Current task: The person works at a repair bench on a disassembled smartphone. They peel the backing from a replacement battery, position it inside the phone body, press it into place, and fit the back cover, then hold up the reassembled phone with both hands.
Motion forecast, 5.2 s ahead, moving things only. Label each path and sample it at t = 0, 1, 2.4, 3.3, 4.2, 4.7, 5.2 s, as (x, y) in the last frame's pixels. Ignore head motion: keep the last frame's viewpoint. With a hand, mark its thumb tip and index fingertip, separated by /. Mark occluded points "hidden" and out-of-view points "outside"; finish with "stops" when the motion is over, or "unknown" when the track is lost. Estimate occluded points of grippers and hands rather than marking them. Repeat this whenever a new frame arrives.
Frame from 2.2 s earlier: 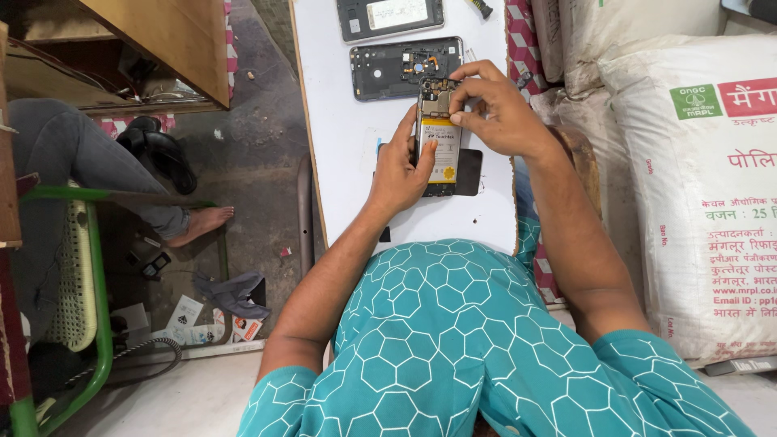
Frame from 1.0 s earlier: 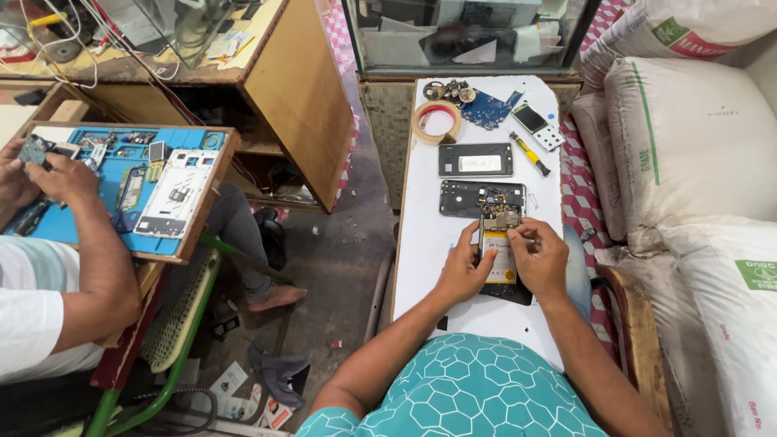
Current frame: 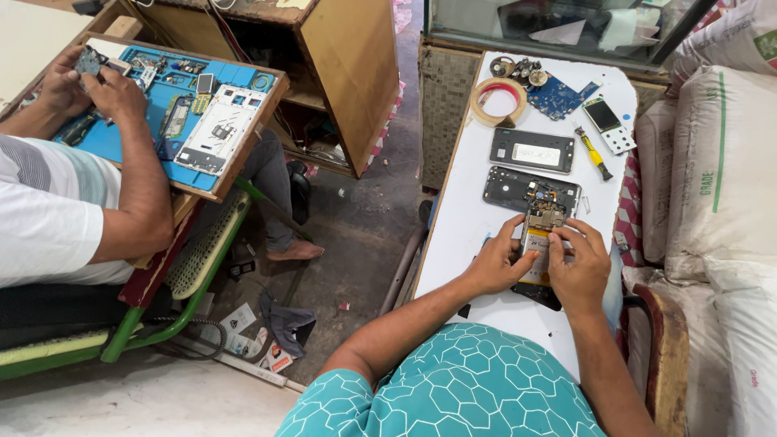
right hand: (552, 236)/(556, 229) (559, 252)/(568, 242) (554, 254)/(558, 238) stops

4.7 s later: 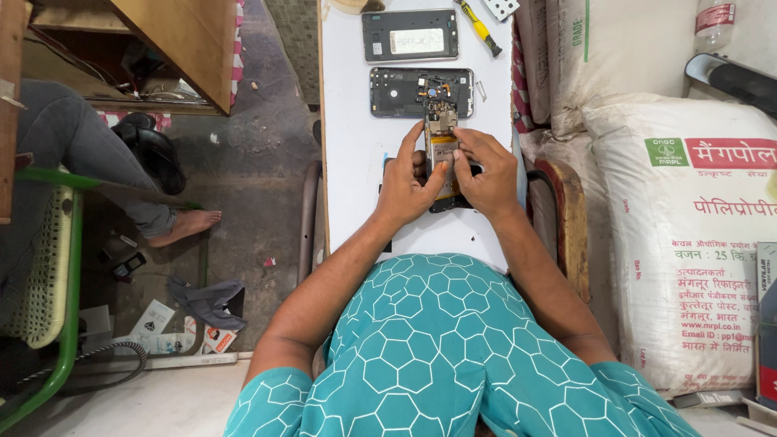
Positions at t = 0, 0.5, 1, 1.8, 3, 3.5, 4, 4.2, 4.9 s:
left hand: (443, 166)/(419, 120) (439, 168)/(418, 121) (441, 171)/(418, 119) (430, 178)/(414, 120) stops

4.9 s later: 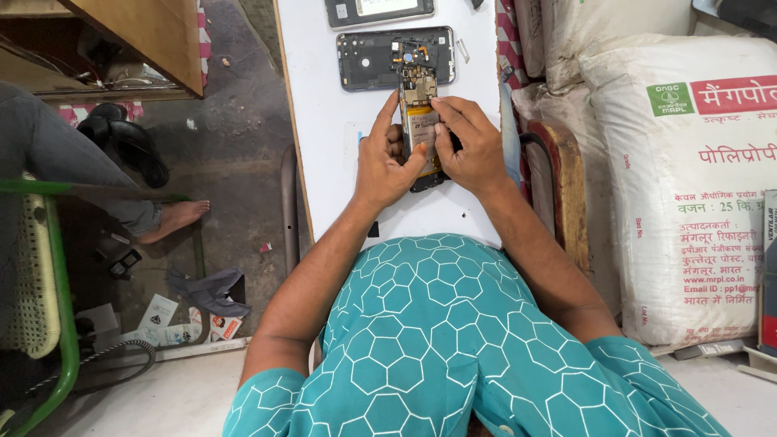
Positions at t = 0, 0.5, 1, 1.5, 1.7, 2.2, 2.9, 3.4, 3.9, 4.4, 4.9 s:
opened smartphone body: (421, 127) (421, 127) (419, 132) (415, 126) (423, 126) (478, 134) (421, 156) (419, 145) (419, 137) (421, 134) (433, 136)
phone battery with yellow edges: (422, 140) (422, 139) (420, 142) (417, 138) (426, 141) (483, 147) (427, 160) (427, 149) (428, 141) (430, 139) (445, 142)
left hand: (419, 147)/(397, 86) (418, 147)/(397, 86) (413, 149)/(397, 89) (411, 143)/(387, 88) (417, 145)/(392, 88) (442, 176)/(437, 118) (400, 179)/(375, 109) (403, 167)/(394, 96) (406, 156)/(395, 92) (402, 157)/(388, 94) (397, 157)/(366, 95)
right hand: (440, 126)/(435, 100) (441, 127)/(432, 100) (443, 128)/(430, 105) (442, 121)/(435, 97) (452, 118)/(460, 83) (499, 129)/(497, 105) (422, 135)/(408, 120) (425, 141)/(424, 110) (428, 173)/(425, 117) (435, 169)/(440, 122) (452, 172)/(466, 145)

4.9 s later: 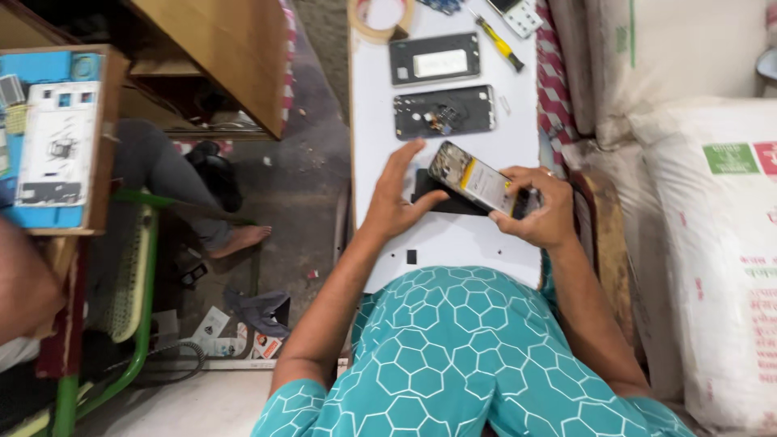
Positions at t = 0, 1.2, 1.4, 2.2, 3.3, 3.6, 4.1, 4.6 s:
opened smartphone body: (478, 182) (469, 199) (466, 198) (472, 199) (470, 199) (469, 198) (467, 192) (465, 189)
phone battery with yellow edges: (489, 188) (482, 202) (476, 200) hidden hidden hidden hidden hidden
left hand: (443, 198)/(419, 144) (465, 187)/(435, 162) (463, 189)/(435, 160) (466, 183)/(437, 157) (460, 179)/(436, 161) (454, 178)/(438, 155) (452, 188)/(436, 173) (449, 177)/(435, 150)
right hand: (495, 217)/(510, 192) (503, 224)/(475, 201) (499, 221)/(474, 199) (491, 216)/(474, 193) (489, 214)/(472, 192) (489, 215)/(473, 191) stops

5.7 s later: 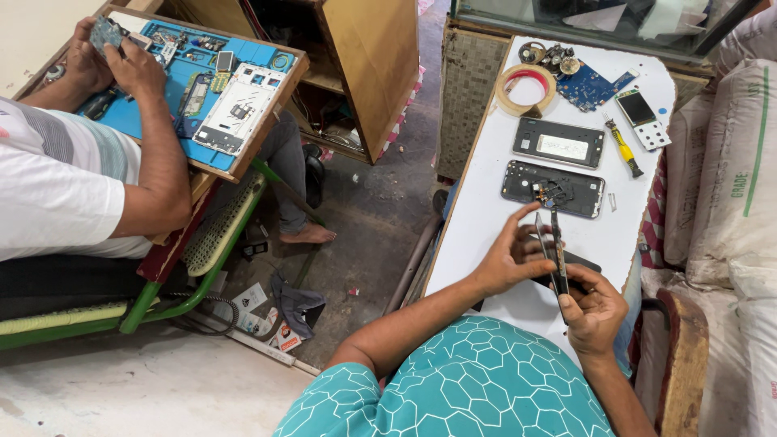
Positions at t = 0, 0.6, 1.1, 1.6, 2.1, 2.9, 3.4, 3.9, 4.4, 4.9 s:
opened smartphone body: (556, 261) (553, 255) (550, 252) (549, 249) (548, 250) (548, 251) (542, 244) (541, 216) (533, 223) (536, 231)
phone battery with yellow edges: hidden hidden hidden hidden hidden (554, 261) (549, 249) (547, 225) (531, 233) (533, 242)
left hand: (549, 266)/(537, 205) (551, 273)/(549, 225) (550, 271)/(549, 223) (551, 271)/(550, 227) (550, 272)/(552, 227) (549, 278)/(555, 229) (538, 251)/(548, 226) (524, 208)/(552, 207) (510, 205)/(550, 206) (515, 215)/(556, 214)
right hand: (562, 293)/(569, 268) (559, 286)/(568, 261) (558, 285)/(567, 260) (556, 284)/(566, 260) (555, 286)/(566, 261) (550, 286)/(563, 262) (555, 274)/(565, 248) (593, 247)/(582, 231) (576, 241)/(579, 234) (588, 224)/(593, 214)

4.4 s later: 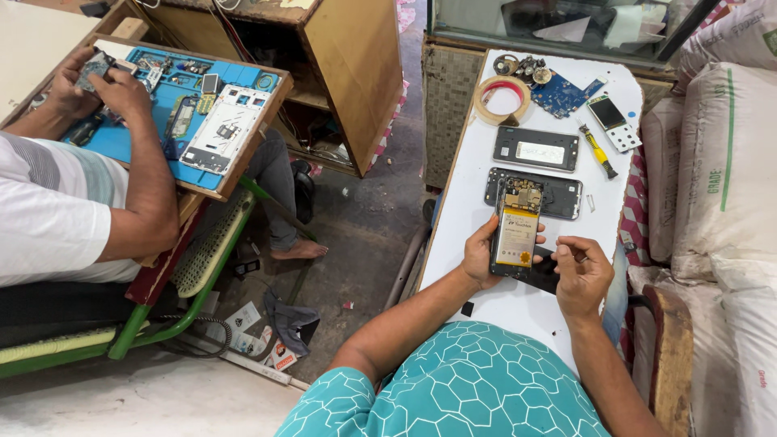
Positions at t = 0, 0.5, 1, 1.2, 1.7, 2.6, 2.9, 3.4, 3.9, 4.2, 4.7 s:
opened smartphone body: (517, 228) (520, 235) (515, 239) (517, 241) (523, 246) (529, 254) (530, 255) (513, 236) (515, 237) (527, 235) (531, 237)
phone battery with yellow edges: (516, 238) (518, 247) (514, 251) (516, 255) (519, 261) (526, 265) (526, 268) (511, 247) (513, 248) (523, 246) (529, 248)
left hand: (493, 211)/(532, 210) (499, 222)/(538, 218) (493, 222)/(537, 226) (497, 226)/(536, 228) (506, 232)/(541, 238) (520, 243)/(547, 243) (524, 246)/(547, 243) (490, 217)/(530, 223) (493, 217)/(535, 225) (512, 215)/(550, 223) (513, 217)/(552, 223)
right hand: (559, 244)/(561, 237) (568, 227)/(573, 217) (555, 245)/(559, 235) (549, 244)/(555, 235) (544, 240)/(547, 233) (555, 249)/(556, 240) (556, 250)/(559, 244) (538, 252)/(545, 239) (520, 278)/(527, 271) (523, 274)/(529, 270) (550, 260)/(556, 260)

